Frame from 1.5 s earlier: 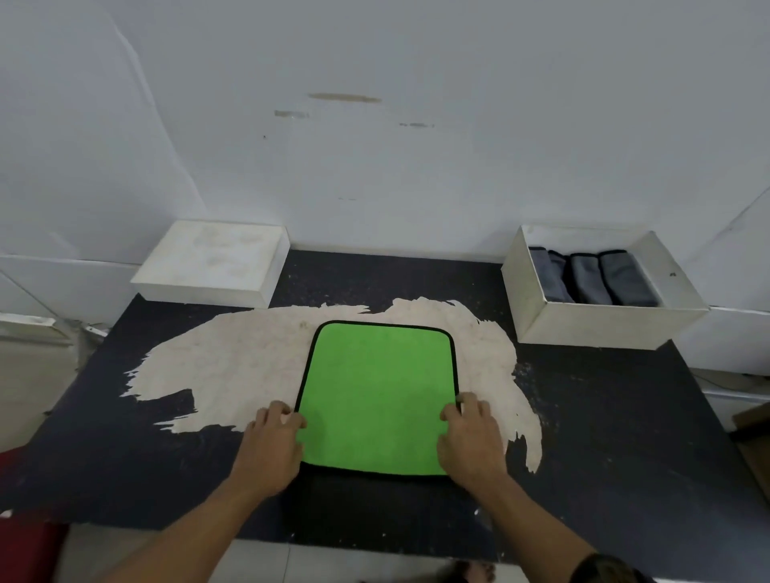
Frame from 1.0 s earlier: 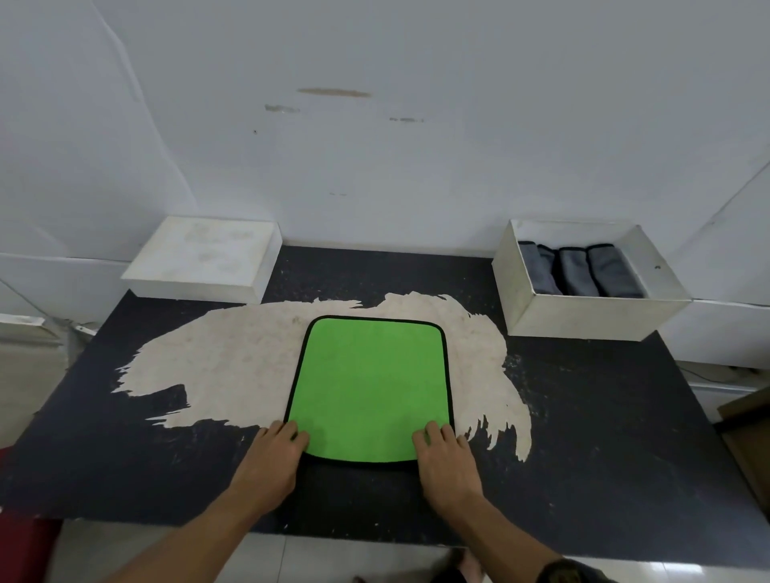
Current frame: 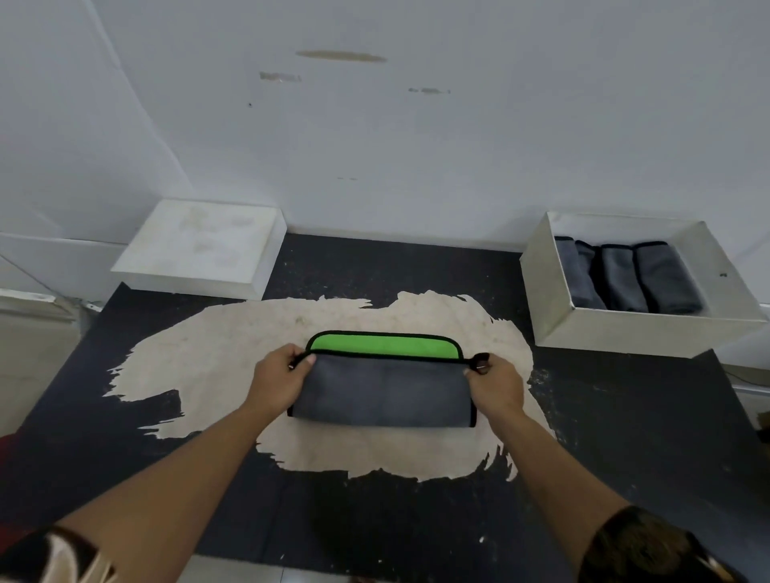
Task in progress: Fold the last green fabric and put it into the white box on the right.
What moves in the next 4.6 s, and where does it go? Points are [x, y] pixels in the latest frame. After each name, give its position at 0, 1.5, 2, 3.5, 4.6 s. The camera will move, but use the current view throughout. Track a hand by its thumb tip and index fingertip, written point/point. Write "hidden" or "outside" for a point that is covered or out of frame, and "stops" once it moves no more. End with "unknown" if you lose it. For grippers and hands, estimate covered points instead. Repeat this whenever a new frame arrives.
green and gray cloth with black trim: [383, 385] [384, 394] [385, 400] [338, 414] [345, 408]
left hand: [311, 355]/[310, 364] [378, 417]/[370, 375] [314, 399]/[285, 378] [296, 418]/[298, 422] [344, 447]/[343, 403]
right hand: [468, 370]/[469, 364] [375, 418]/[383, 381] [455, 407]/[484, 392] [384, 467]/[377, 431] [367, 415]/[393, 400]

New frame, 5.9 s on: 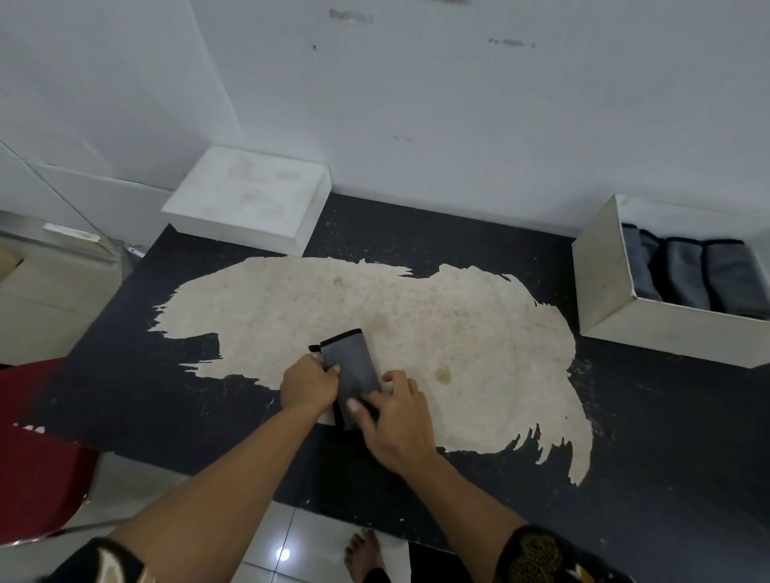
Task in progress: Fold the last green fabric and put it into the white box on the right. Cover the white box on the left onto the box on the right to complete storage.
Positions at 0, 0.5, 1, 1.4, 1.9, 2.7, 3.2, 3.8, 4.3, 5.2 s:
green and gray cloth with black trim: [351, 373] [363, 363] [653, 268] outside [726, 267] [733, 265] hidden hidden hidden hidden
white box lid: [249, 194] [249, 194] [249, 194] [249, 194] [249, 194] [249, 194] [249, 194] [265, 218] [287, 212] [644, 192]
left hand: [335, 364]/[328, 377] [347, 337]/[346, 350] [622, 257]/[587, 243] [747, 226]/[717, 214] [675, 277]/[664, 249] [504, 207]/[493, 167] [238, 217]/[222, 193] [194, 200]/[172, 203] [215, 205]/[205, 208] [606, 197]/[553, 173]
right hand: [350, 404]/[366, 404] [361, 366]/[365, 352] [609, 259]/[608, 262] [733, 229]/[748, 216] [692, 278]/[710, 247] [536, 213]/[566, 182] [295, 230]/[321, 203] [287, 211]/[321, 224] [319, 204]/[343, 211] [763, 202]/outside

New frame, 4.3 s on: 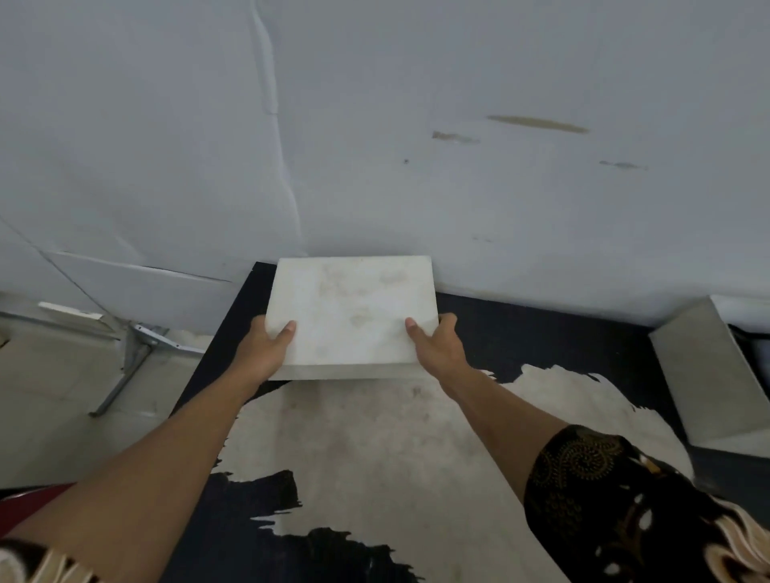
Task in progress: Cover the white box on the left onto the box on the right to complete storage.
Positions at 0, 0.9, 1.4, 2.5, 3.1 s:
white box lid: [353, 311] outside outside outside outside
left hand: [291, 320]/[273, 318] outside/[694, 300] outside outside/[740, 350] outside/[749, 310]
right hand: [410, 317]/[433, 322] outside outside outside outside

